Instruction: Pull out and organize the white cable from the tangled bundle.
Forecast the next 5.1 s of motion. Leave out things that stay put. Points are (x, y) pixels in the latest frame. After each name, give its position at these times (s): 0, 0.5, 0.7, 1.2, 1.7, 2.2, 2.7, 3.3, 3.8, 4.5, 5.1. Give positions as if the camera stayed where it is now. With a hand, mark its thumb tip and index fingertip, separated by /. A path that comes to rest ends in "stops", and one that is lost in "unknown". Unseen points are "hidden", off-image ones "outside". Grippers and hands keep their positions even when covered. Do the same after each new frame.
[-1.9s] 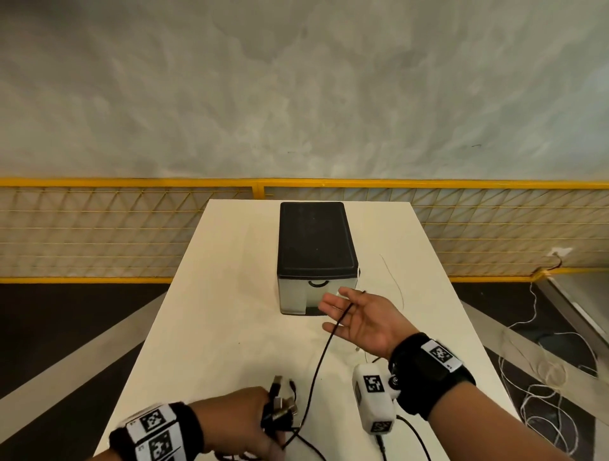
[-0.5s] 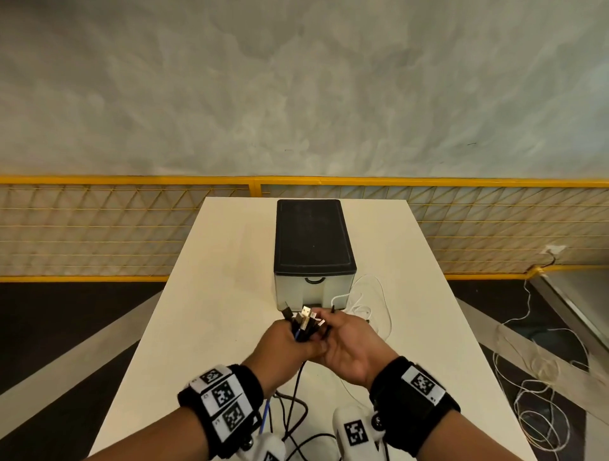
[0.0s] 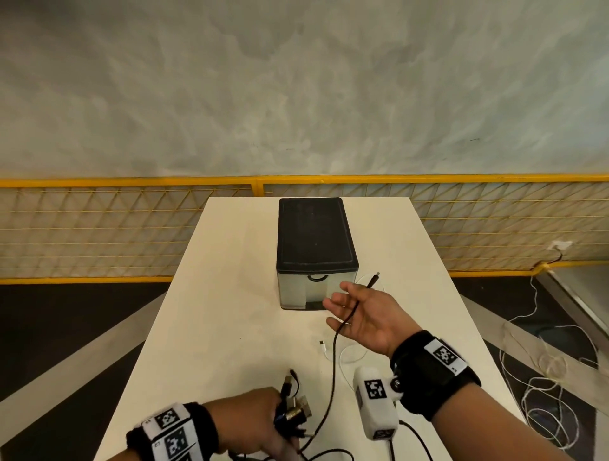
bundle of black, blue and white cables: (291, 418) (242, 351) (248, 343) (265, 340) (261, 335) (290, 331) (287, 332) (281, 350) (230, 364) (297, 369) (313, 315)
white cable: (350, 359) (350, 359) (350, 359) (361, 353) (360, 353) (308, 292) (299, 333) (307, 330) (343, 342) (349, 328) (329, 343)
left hand: (300, 450)/(301, 441) (268, 301)/(273, 321) (274, 292)/(280, 319) (291, 300)/(302, 303) (278, 286)/(297, 301) (308, 280)/(328, 291) (301, 282)/(320, 290) (297, 302)/(315, 318) (256, 352)/(245, 378) (316, 399)/(308, 393) (343, 325)/(342, 322)
right hand: (347, 287)/(339, 286) (334, 442)/(324, 440) (342, 449)/(318, 415) (394, 371)/(399, 373) (405, 369)/(408, 381) (319, 314)/(318, 307) (329, 313)/(332, 324) (322, 323)/(321, 330) (362, 292)/(352, 293) (356, 293)/(346, 291) (340, 300)/(316, 301)

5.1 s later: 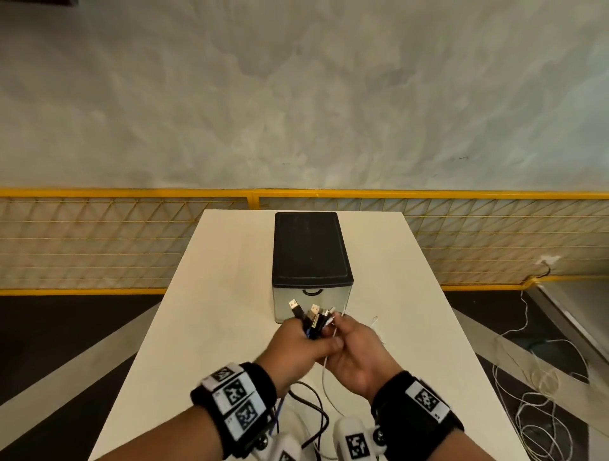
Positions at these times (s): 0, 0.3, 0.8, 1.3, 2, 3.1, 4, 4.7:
bundle of black, blue and white cables: (308, 331) (302, 354) (273, 342) (291, 358) (255, 359) (259, 353) (293, 348) (259, 362)
white cable: (326, 361) (328, 362) (310, 364) (312, 369) (318, 401) (297, 392) hidden hidden
white cable: (344, 340) (344, 340) (344, 340) (344, 340) (344, 340) (351, 347) (318, 335) (350, 349)
left hand: (338, 341)/(337, 338) (322, 377)/(321, 378) (304, 352)/(298, 355) (314, 375)/(303, 373) (280, 313)/(289, 340) (278, 310)/(295, 321) (310, 300)/(326, 307) (286, 321)/(292, 343)
right hand: (335, 316)/(311, 317) (337, 319)/(321, 319) (336, 318)/(320, 319) (318, 349)/(308, 348) (342, 411)/(347, 412) (366, 341)/(367, 345) (326, 322)/(331, 337) (348, 333)/(347, 334)

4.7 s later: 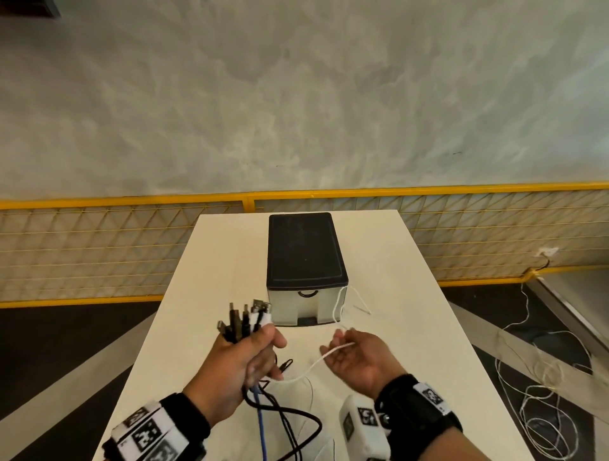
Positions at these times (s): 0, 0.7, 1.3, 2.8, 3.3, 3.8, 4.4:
bundle of black, blue and white cables: (251, 366) (307, 336) (255, 382) (307, 351) (299, 373) (231, 370) (286, 331)
white cable: (331, 352) (322, 365) (330, 341) (329, 353) (322, 376) outside outside
left hand: (278, 324)/(284, 346) (334, 347)/(332, 347) (276, 403)/(262, 402) (330, 369)/(328, 361) (317, 397)/(308, 395) (261, 310)/(269, 327) (319, 258)/(323, 287)
right hand: (344, 333)/(342, 334) (325, 328)/(301, 322) (348, 320)/(338, 325) (335, 334)/(317, 337) (329, 352)/(327, 343) outside (263, 367)/(267, 319)

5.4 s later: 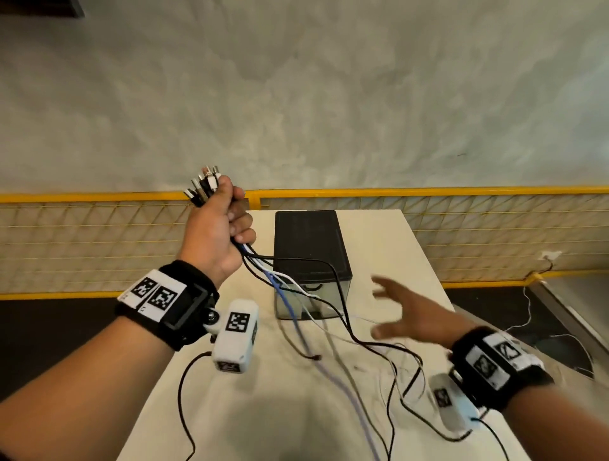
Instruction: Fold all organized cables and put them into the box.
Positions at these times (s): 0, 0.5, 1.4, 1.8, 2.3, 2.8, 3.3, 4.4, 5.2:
bundle of black, blue and white cables: (266, 271) (280, 275) hidden hidden (316, 285) (296, 275) (318, 313) (284, 306) (281, 320)
left hand: (223, 176)/(240, 194) (233, 166)/(248, 185) unknown
right hand: (371, 344)/(369, 280) (302, 329)/(303, 335) unknown

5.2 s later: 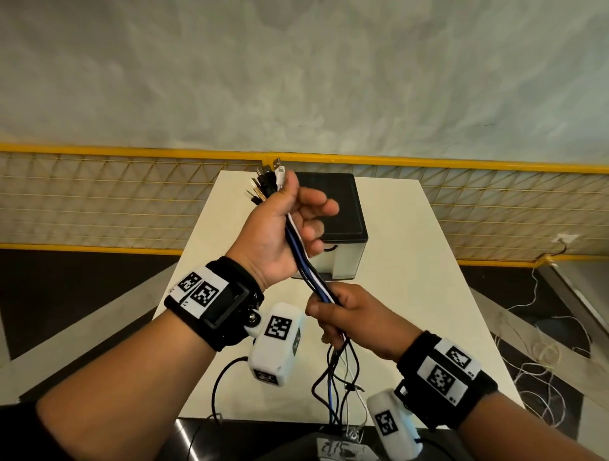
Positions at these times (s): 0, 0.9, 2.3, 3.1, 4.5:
bundle of black, blue and white cables: (304, 266) (293, 303) (312, 301) (310, 293) (311, 269)
left hand: (292, 174)/(323, 199) (311, 217)/(292, 254) (330, 333)/(318, 332) (314, 315)/(297, 315) (312, 256)/(314, 278)
right hand: (308, 309)/(314, 314) (310, 324)/(322, 331) (321, 320)/(321, 319) (323, 295)/(317, 303) (332, 279)/(333, 285)

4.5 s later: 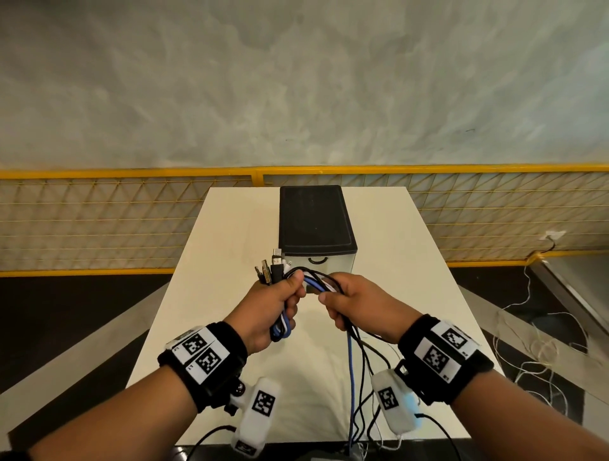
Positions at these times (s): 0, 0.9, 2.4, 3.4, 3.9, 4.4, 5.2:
bundle of black, blue and white cables: (300, 285) (305, 295) (286, 297) (301, 311) (295, 301) (294, 289) (299, 280)
left hand: (300, 271)/(303, 294) (324, 270)/(328, 280) (300, 240)/(284, 266) (320, 337)/(324, 326) (319, 306)/(320, 309) (307, 291)/(307, 302) (312, 261)/(315, 269)
right hand: (320, 294)/(322, 300) (299, 316)/(294, 285) (305, 346)/(313, 352) (314, 326)/(315, 299) (323, 289)/(318, 300) (326, 316)/(321, 308) (314, 298)/(316, 303)

